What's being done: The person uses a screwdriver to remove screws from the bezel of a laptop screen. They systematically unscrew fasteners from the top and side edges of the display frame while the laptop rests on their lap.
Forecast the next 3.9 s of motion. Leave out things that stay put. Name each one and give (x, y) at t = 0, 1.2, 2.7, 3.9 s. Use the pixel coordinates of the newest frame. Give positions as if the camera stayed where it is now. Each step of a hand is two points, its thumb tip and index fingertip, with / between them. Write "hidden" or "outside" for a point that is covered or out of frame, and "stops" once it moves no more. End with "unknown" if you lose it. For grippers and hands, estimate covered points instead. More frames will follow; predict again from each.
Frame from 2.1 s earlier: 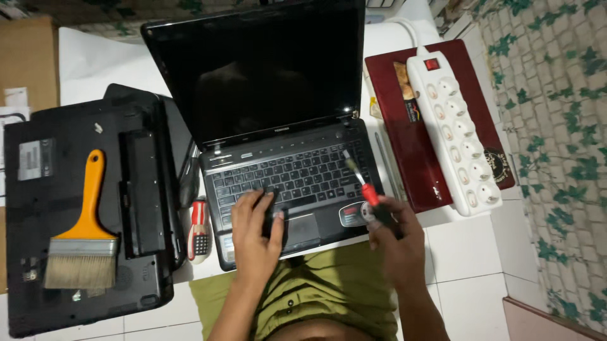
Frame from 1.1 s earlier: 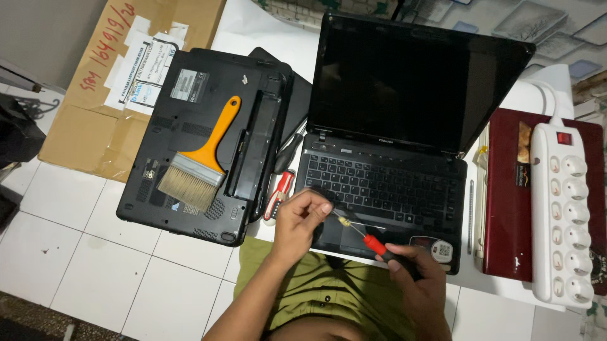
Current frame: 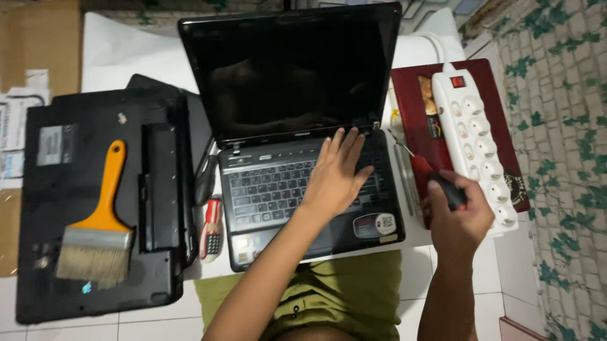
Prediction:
red and black screwdriver: (423, 168) (416, 150) (248, 180) (222, 92)
left hand: (370, 167)/(359, 137) (321, 93)/(313, 66) (206, 164)/(199, 140) (195, 55)/(195, 28)
right hand: (426, 183)/(439, 177) (427, 159)/(430, 152) (254, 198)/(259, 181) (233, 118)/(246, 102)

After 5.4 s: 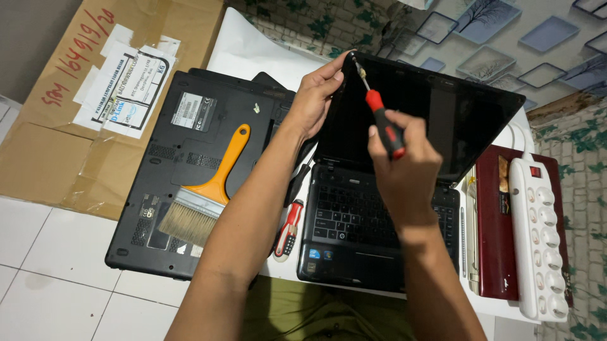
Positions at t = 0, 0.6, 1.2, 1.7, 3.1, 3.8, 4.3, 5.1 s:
red and black screwdriver: (377, 106) (375, 72) (374, 71) (368, 66) (370, 63) (370, 63) (381, 59) (382, 60)
right hand: (375, 131)/(390, 116) (376, 76)/(403, 76) (375, 85)/(398, 74) (348, 69)/(389, 64) (379, 57)/(403, 27) (378, 60)/(369, 10) (379, 72)/(371, 21) (390, 60)/(374, 25)

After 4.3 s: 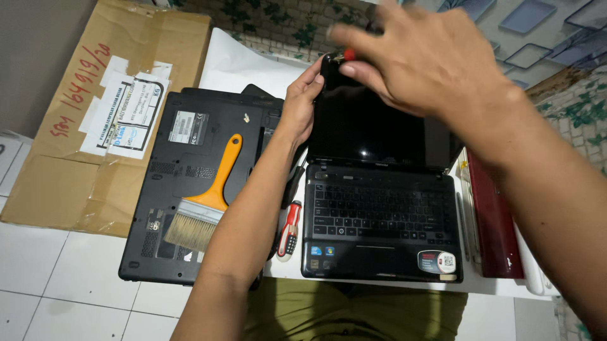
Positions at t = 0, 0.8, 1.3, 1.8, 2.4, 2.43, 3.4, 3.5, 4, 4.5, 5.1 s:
red and black screwdriver: (349, 55) (350, 56) (350, 55) (354, 56) (354, 59) (352, 58) (409, 208) (405, 219) (449, 248) (449, 272) (440, 275)
left hand: (324, 75)/(326, 56) (325, 74)/(325, 54) (323, 75)/(322, 55) (323, 74)/(323, 54) (323, 74)/(323, 54) (323, 74)/(323, 54) (331, 67)/(332, 65) (330, 65)/(331, 62) (408, 172)/(404, 175) (447, 253)/(447, 251) (434, 252)/(432, 245)
right hand: (349, 67)/(336, 23) (357, 55)/(338, 25) (355, 58)/(342, 30) (355, 56)/(345, 20) (356, 67)/(355, 42) (357, 66)/(360, 45) (424, 228)/(428, 210) (422, 241)/(424, 223) (458, 269)/(471, 258) (464, 298)/(469, 280) (459, 302)/(456, 281)

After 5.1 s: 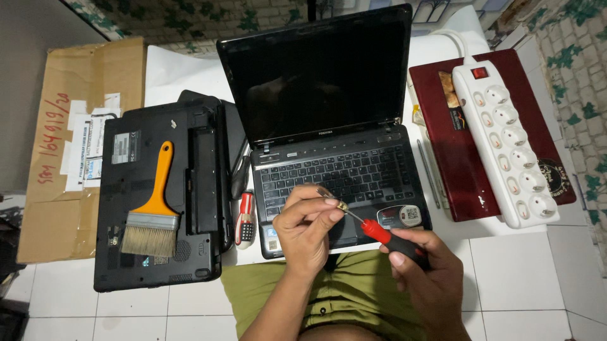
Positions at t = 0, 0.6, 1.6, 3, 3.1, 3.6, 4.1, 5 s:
red and black screwdriver: (377, 232) (391, 211) (385, 199) (392, 178) (392, 178) (412, 174) (442, 139) (456, 117)
left hand: (341, 212)/(334, 205) (308, 222)/(304, 206) (307, 226)/(305, 208) (314, 61)/(299, 29) (313, 61)/(299, 30) (341, 103)/(326, 69) (393, 166)/(384, 132) (390, 160)/(386, 127)
right hand: (396, 255)/(394, 234) (407, 230)/(405, 216) (399, 217)/(402, 206) (393, 202)/(401, 191) (393, 203)/(401, 192) (424, 198)/(431, 186) (458, 150)/(461, 143) (469, 134)/(479, 118)

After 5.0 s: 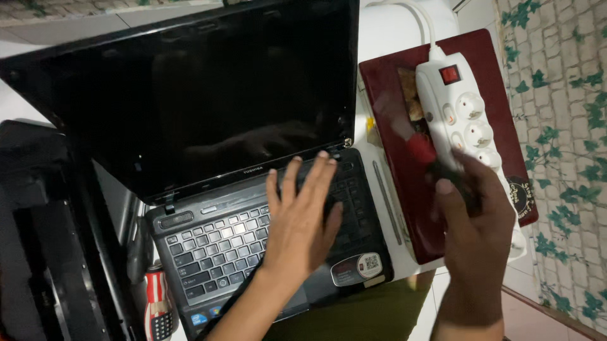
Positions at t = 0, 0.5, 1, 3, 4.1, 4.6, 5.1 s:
red and black screwdriver: (423, 152) (353, 19) (465, 38) (396, 161) (341, 184) (396, 199) (395, 185)
open black Toshiba laptop: (252, 172) (255, 170) (256, 186) (259, 189) (263, 199) (286, 277) (259, 223)
left hand: (340, 204)/(332, 161) (346, 209)/(325, 165) (345, 209)/(324, 165) (269, 233)/(250, 212) (232, 235)/(184, 214) (258, 229)/(209, 193) (230, 117)/(227, 116)
right hand: (442, 181)/(452, 152) (429, 20)/(427, 21) (399, 58)/(398, 66) (398, 186)/(401, 190) (350, 201)/(351, 181) (406, 214)/(396, 209) (405, 201)/(396, 188)

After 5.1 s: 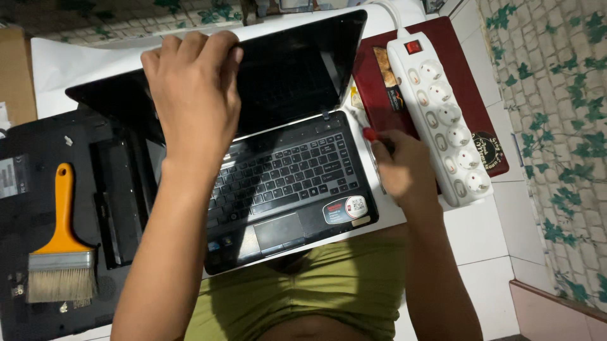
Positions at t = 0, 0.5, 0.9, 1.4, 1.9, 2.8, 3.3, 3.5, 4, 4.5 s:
red and black screwdriver: (371, 135) (348, 158) (349, 158) (394, 130) (375, 117) (367, 109) (360, 106) (357, 106) (355, 113) (356, 116)
left hand: (235, 50)/(232, 48) (228, 23)/(222, 27) (225, 5)/(223, 8) (340, 149)/(330, 118) (347, 159)/(335, 123) stops
right hand: (377, 145)/(373, 141) (344, 169)/(353, 161) (343, 169)/(354, 163) (397, 150)/(404, 127) (387, 121)/(391, 115) (374, 111)/(381, 105) (365, 102)/(377, 108) (364, 98)/(374, 107) (357, 121)/(367, 118) (373, 131)/(363, 124)

